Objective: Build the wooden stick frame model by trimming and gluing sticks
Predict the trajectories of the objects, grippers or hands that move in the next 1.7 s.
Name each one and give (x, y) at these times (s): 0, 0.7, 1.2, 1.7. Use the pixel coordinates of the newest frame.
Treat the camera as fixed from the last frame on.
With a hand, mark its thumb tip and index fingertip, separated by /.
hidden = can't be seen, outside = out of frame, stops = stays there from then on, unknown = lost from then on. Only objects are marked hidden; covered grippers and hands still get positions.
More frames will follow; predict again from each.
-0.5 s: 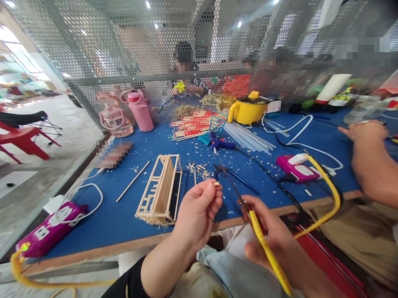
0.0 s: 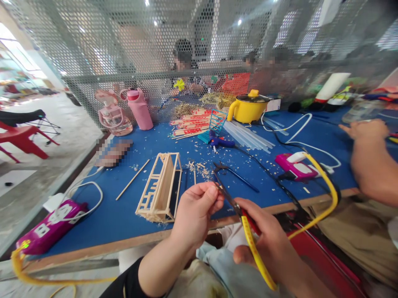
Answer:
scissors with yellow and red handles: (243, 216) (242, 219) (269, 193) (261, 183)
small cut wooden piece: (218, 185) (219, 192) (222, 248) hidden
left hand: (222, 187)/(218, 188) (220, 191)/(218, 192) (212, 232)/(209, 245) (119, 145)/(125, 143)
right hand: (230, 252)/(231, 201) (230, 254)/(230, 204) (258, 198)/(267, 188) (239, 151)/(236, 146)

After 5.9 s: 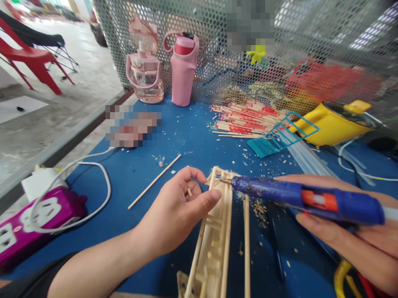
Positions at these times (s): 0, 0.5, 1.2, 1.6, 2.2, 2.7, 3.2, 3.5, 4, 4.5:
small cut wooden piece: (189, 192) (189, 192) hidden hidden (238, 167) (229, 180) (220, 179) (220, 179) (223, 180) (214, 180)
blue hot glue gun: hidden hidden (300, 161) hidden hidden hidden hidden hidden hidden (290, 168)
left hand: (221, 187)/(208, 184) (221, 187)/(207, 184) (198, 165)/(191, 166) (211, 160)/(202, 167) (243, 159)/(232, 166) (210, 167)/(205, 161) (219, 178)/(214, 176) (221, 180)/(215, 180) (219, 178)/(210, 176) (217, 178)/(207, 166)

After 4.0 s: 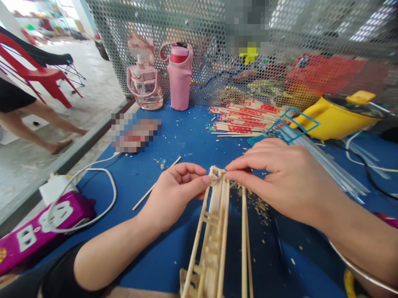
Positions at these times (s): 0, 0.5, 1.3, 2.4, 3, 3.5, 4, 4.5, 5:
wooden stick frame model: (214, 234) (214, 234) (214, 234) (214, 234) (214, 234) (214, 234) (228, 247) (253, 200) (253, 211)
left hand: (214, 176)/(207, 175) (212, 176)/(204, 166) (215, 179)/(200, 161) (200, 165)/(195, 162) (199, 141)/(192, 141) (198, 151)/(194, 164) (250, 244)/(230, 238) (246, 226)/(236, 222) (242, 224)/(234, 220)
right hand: (229, 171)/(226, 175) (215, 176)/(216, 181) (219, 174)/(219, 181) unknown

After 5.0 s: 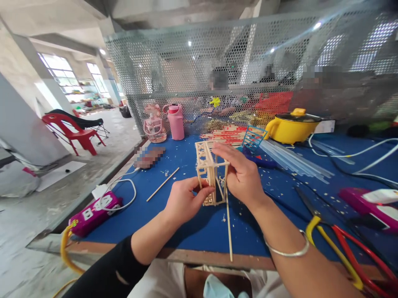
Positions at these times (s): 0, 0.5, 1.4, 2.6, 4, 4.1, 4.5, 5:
wooden stick frame model: (211, 174) (212, 170) (206, 167) (210, 170) (221, 181) stops
left hand: (211, 187)/(209, 189) (202, 178)/(193, 164) (202, 173)/(201, 156) (210, 185)/(199, 151) (218, 182)/(215, 174) (219, 183)/(215, 174) (214, 168)/(205, 143) (211, 168)/(210, 152)
right hand: (230, 165)/(210, 150) (225, 171)/(214, 170) (216, 171)/(206, 166) (247, 156)/(248, 151) (224, 166)/(225, 174) (221, 171)/(226, 178) (218, 177)/(224, 183) (216, 178)/(224, 184)

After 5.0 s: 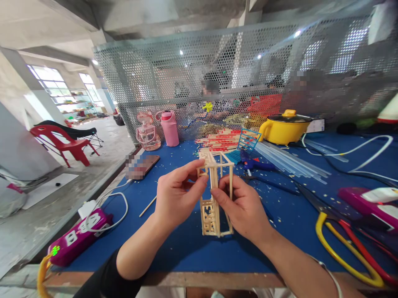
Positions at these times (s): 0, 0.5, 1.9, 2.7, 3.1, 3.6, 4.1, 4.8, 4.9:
wooden stick frame model: (216, 194) (216, 194) (208, 194) (203, 189) (191, 193) (197, 193) stops
long wooden stick: (242, 224) (242, 224) (242, 224) (250, 200) (241, 182) (259, 229) (266, 258) (275, 219) (271, 217)
left hand: (205, 179)/(204, 161) (202, 178)/(203, 159) (198, 181)/(199, 176) (194, 177)/(195, 176) (195, 168)/(198, 169) (205, 186)/(205, 185) (240, 244)/(241, 244) (213, 212)/(216, 195) (211, 202)/(211, 183)
right hand: (212, 189)/(220, 195) (212, 189)/(220, 194) (252, 163)/(244, 170) (252, 200)/(250, 200) (258, 196)/(257, 201) (276, 226)/(273, 232) (273, 240)/(264, 244) (278, 223)/(274, 223) (271, 223)/(267, 225)

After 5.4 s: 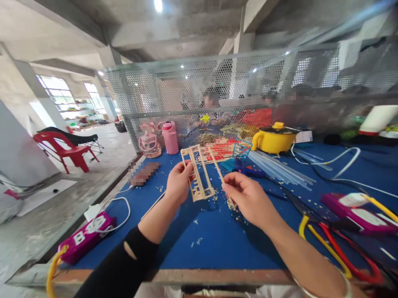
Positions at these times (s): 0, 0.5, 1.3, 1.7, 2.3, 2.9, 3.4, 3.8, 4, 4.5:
wooden stick frame model: (198, 173) (195, 179) (196, 180) (196, 180) (197, 180) (197, 182) (196, 191) stops
long wooden stick: (220, 172) (208, 173) (210, 174) (210, 174) (210, 174) (210, 175) (215, 170) stops
left hand: (194, 161)/(193, 163) (199, 170)/(195, 162) (199, 173)/(197, 164) (199, 172)/(196, 165) (198, 172)/(197, 164) (195, 169)/(194, 163) (193, 170)/(196, 166) (196, 172)/(201, 168) (195, 170)/(200, 168) (193, 168)/(200, 170)
right hand: (222, 185)/(223, 187) (206, 193)/(203, 192) (208, 193)/(205, 193) (209, 192)/(205, 192) (209, 192)/(204, 192) (212, 191)/(208, 191) (230, 173)/(226, 172) stops

